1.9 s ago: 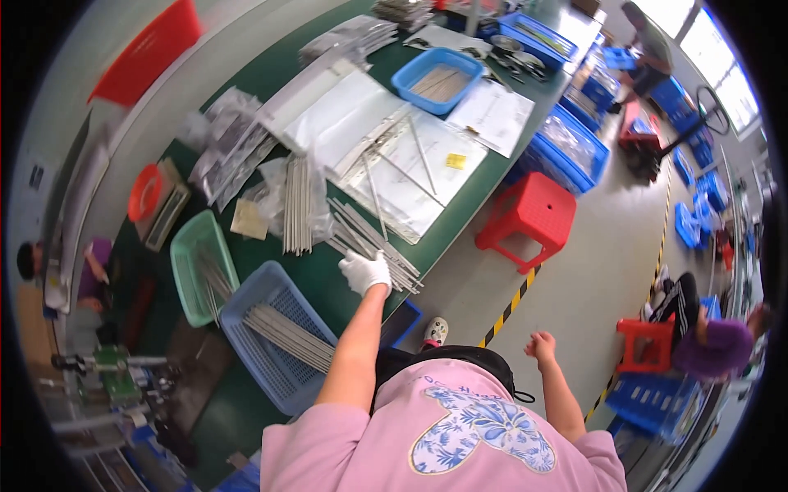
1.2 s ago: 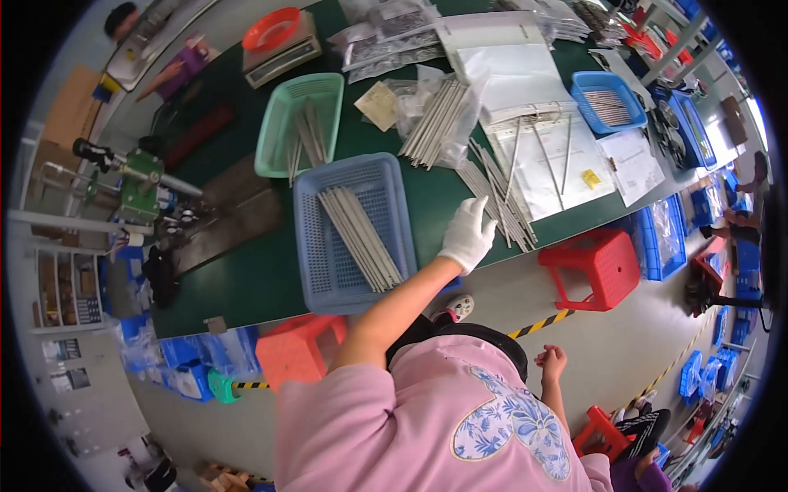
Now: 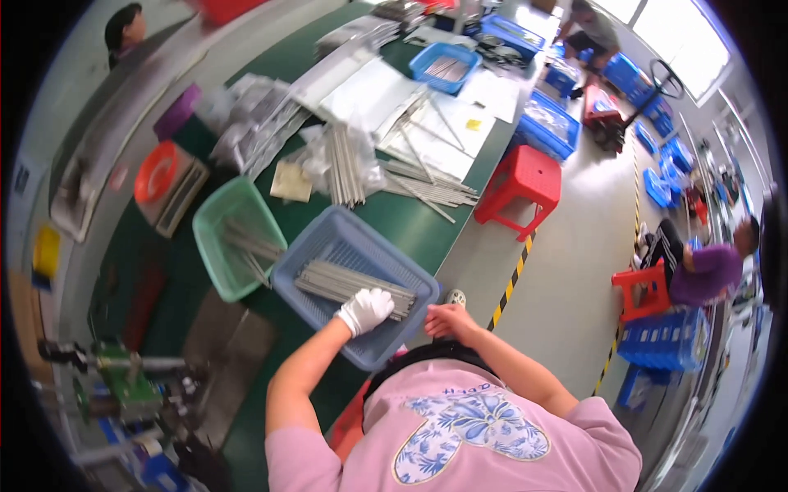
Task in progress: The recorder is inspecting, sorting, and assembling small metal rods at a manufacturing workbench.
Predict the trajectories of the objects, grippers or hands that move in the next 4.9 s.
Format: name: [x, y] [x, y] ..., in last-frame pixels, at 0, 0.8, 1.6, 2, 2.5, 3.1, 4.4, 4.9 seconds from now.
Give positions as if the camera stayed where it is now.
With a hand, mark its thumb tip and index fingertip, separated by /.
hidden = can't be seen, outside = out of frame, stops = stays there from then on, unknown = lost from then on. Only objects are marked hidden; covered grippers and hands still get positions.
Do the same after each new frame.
large blue-gray perforated basket: [353, 287] [390, 244] [396, 217] stops
bundle of metal rods: [356, 292] [392, 253] [306, 222] [304, 311] [344, 301] [365, 306] stops
left hand: [387, 310]/[383, 308] [417, 262]/[416, 261] [265, 195]/[273, 196] [272, 291]/[273, 285] [348, 286]/[345, 278] [374, 296]/[369, 279] [385, 296]/[381, 285] [384, 292]/[378, 283]
right hand: [429, 305]/[427, 320] [449, 243]/[446, 254] [498, 246]/[491, 240] [466, 252]/[459, 249] [423, 279]/[416, 277] [383, 299]/[372, 290] [392, 287]/[379, 286] [384, 290]/[374, 288]

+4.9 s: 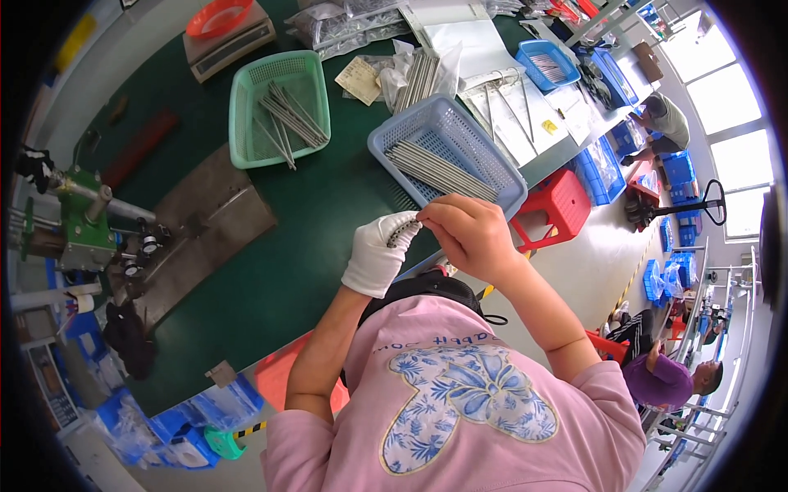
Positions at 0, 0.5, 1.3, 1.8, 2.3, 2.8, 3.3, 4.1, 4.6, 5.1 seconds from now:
right hand: [433, 223]/[426, 216] [433, 217]/[433, 209] [425, 212]/[421, 208] [428, 207]/[426, 203] [422, 216]/[418, 209] [423, 214]/[423, 207] [422, 221]/[413, 215] [417, 217]/[408, 211] [414, 219]/[410, 214] [414, 223]/[406, 223]

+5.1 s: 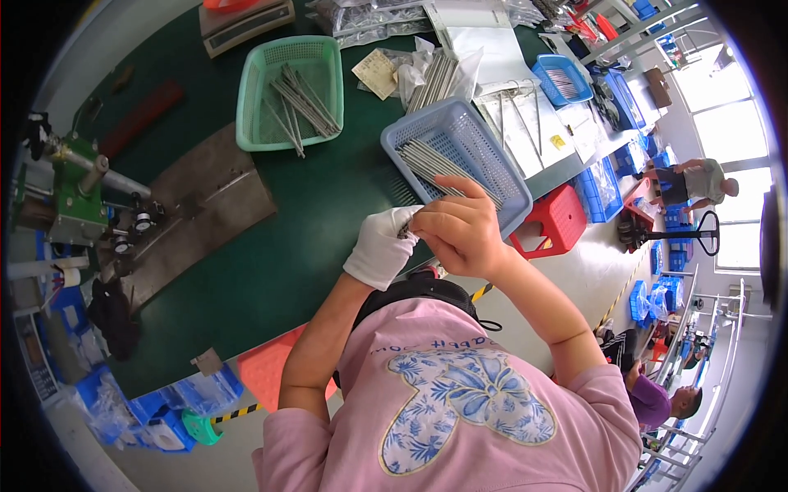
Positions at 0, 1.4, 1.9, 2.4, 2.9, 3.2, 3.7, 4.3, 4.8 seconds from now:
bundle of metal rods: [404, 229] [408, 223] [413, 156] [488, 152] [478, 168] [528, 172] [378, 207] [395, 225] [400, 226]
single metal rod: hidden [427, 211] [571, 177] [487, 188] hidden hidden hidden hidden hidden
left hand: [414, 228]/[424, 212] [418, 225]/[421, 220] [427, 158]/[418, 162] [507, 187]/[500, 183] [486, 191]/[483, 188] [531, 173]/[532, 167] [378, 167]/[383, 203] [413, 202]/[402, 227] [418, 209]/[406, 225]
right hand: [427, 227]/[420, 226] [460, 193]/[455, 184] [625, 231]/[622, 227] [505, 216]/[501, 215] [511, 224]/[507, 223] [528, 227]/[524, 226] [534, 205]/[528, 205] [433, 230]/[427, 225] [426, 225]/[423, 221]

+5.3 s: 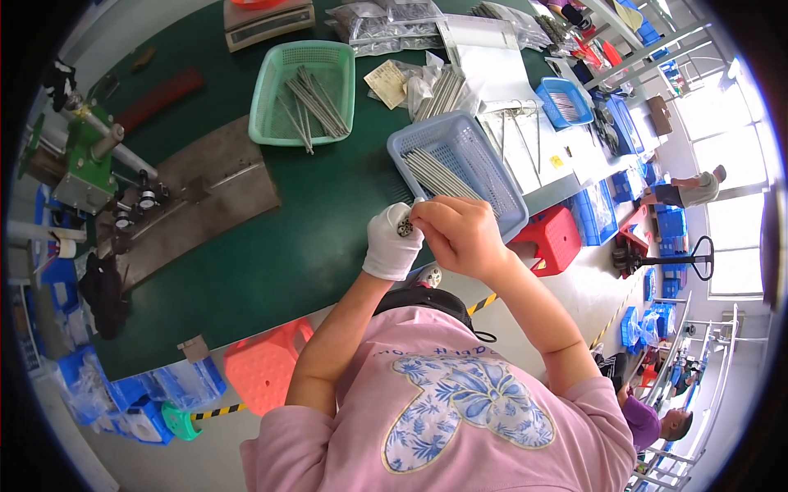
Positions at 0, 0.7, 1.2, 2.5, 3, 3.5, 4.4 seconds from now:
right hand: [422, 224]/[419, 218] [428, 222]/[423, 216] [430, 221]/[425, 215] [435, 226]/[429, 223] stops

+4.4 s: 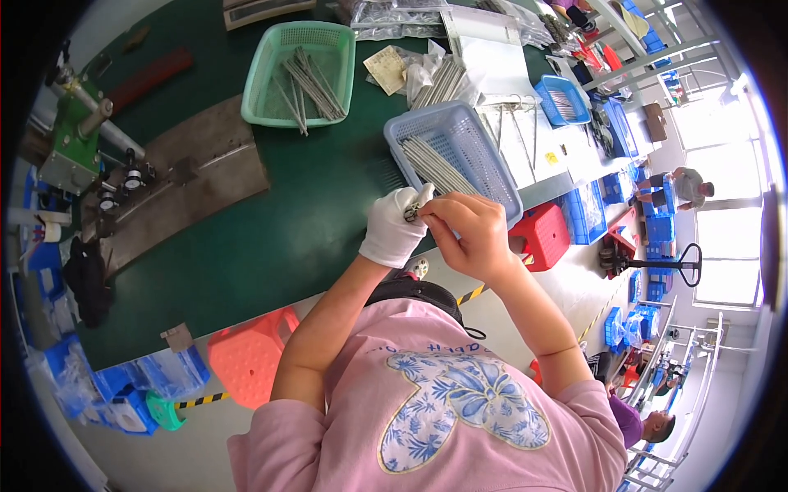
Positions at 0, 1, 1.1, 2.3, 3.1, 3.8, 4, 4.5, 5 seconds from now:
bundle of metal rods: [411, 213] [405, 212] [402, 209] [375, 209] [392, 201] [398, 206] [402, 208] [406, 204] [408, 204]
single metal rod: hidden [446, 212] [442, 211] [468, 169] hidden hidden hidden hidden hidden
left hand: [431, 197]/[411, 214] [432, 198]/[407, 215] [429, 195]/[405, 213] [370, 175]/[365, 197] [410, 185]/[395, 202] [415, 198]/[403, 200] [418, 200]/[407, 201] [423, 198]/[411, 197] [423, 197]/[413, 196]
right hand: [435, 218]/[431, 212] [525, 181]/[525, 172] [522, 181]/[519, 174] [486, 201]/[479, 208] [437, 202]/[437, 193] [415, 204]/[413, 196] [418, 207]/[412, 197] [426, 196]/[424, 189] [429, 192]/[427, 187]

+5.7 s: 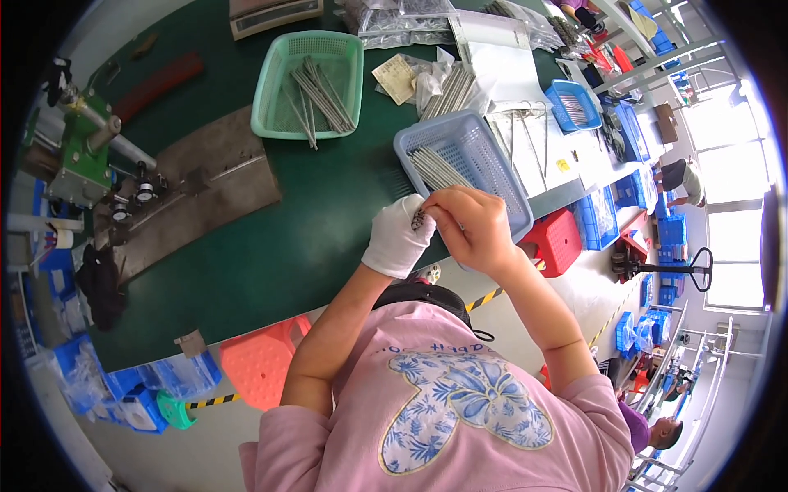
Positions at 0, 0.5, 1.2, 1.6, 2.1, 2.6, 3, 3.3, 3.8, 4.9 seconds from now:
bundle of metal rods: [419, 219] [420, 219] [418, 218] [420, 222] [422, 217] hidden hidden hidden [346, 181] hidden
left hand: [434, 212]/[423, 211] [435, 212]/[423, 211] [432, 214]/[424, 209] [434, 218]/[426, 214] [438, 216]/[431, 208] [402, 202]/[402, 201] [338, 196]/[347, 206] [299, 157]/[321, 176] [342, 187]/[333, 182] [393, 188]/[378, 179]
right hand: [436, 211]/[434, 208] [441, 211]/[436, 207] [443, 214]/[440, 209] [442, 221]/[438, 217] [444, 229]/[437, 223] [399, 228]/[408, 218] [391, 219]/[400, 209] [416, 213]/[417, 211] [401, 223]/[395, 215] [391, 219]/[390, 212]

